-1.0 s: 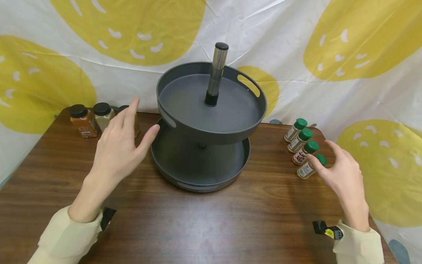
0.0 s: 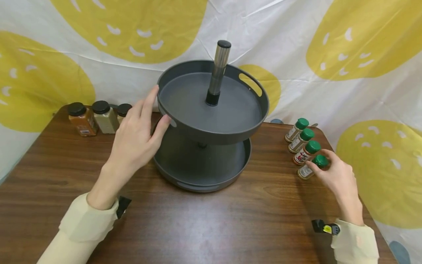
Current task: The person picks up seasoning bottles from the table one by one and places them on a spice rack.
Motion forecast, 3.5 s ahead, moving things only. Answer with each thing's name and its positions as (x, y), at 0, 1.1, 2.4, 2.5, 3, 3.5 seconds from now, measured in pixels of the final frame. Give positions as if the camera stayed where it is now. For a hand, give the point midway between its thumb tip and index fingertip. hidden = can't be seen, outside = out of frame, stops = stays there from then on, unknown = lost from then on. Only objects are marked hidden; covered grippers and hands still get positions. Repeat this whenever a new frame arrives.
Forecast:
green-capped spice bottle with white label: (313, 166) (323, 160) (318, 109) (317, 106) (293, 85) (262, 77)
right hand: (310, 155) (325, 151) (323, 98) (322, 95) (301, 75) (270, 66)

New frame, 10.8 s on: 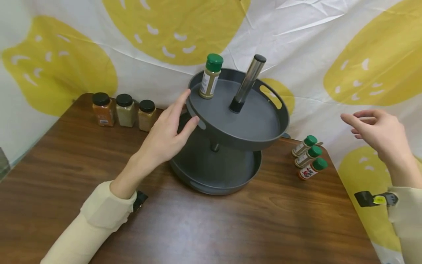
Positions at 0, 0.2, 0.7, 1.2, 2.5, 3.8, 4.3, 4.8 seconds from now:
green-capped red chili powder bottle: (313, 169) (313, 169) (313, 169) (313, 169) (313, 167) (327, 143) (334, 123) (341, 110)
right hand: (344, 117) (344, 125) (334, 143) (320, 155) (318, 157) (332, 133) (341, 113) (350, 97)

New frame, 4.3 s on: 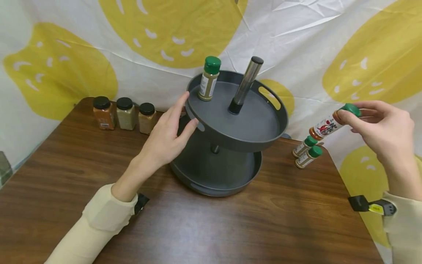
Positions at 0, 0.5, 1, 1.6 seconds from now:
green-capped red chili powder bottle: (333, 122) (339, 110) (336, 93) (314, 75)
right hand: (340, 112) (348, 96) (346, 78) (328, 59)

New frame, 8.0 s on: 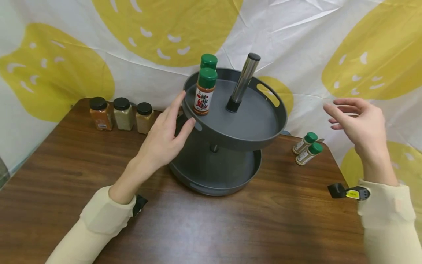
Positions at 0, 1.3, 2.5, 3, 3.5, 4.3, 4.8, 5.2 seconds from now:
green-capped bottle of beige seasoning: (309, 154) (309, 154) (308, 154) (312, 151) (317, 143) (328, 128) (333, 116) (333, 105)
right hand: (324, 108) (317, 136) (308, 145) (313, 143) (317, 136) (329, 117) (335, 103) (335, 92)

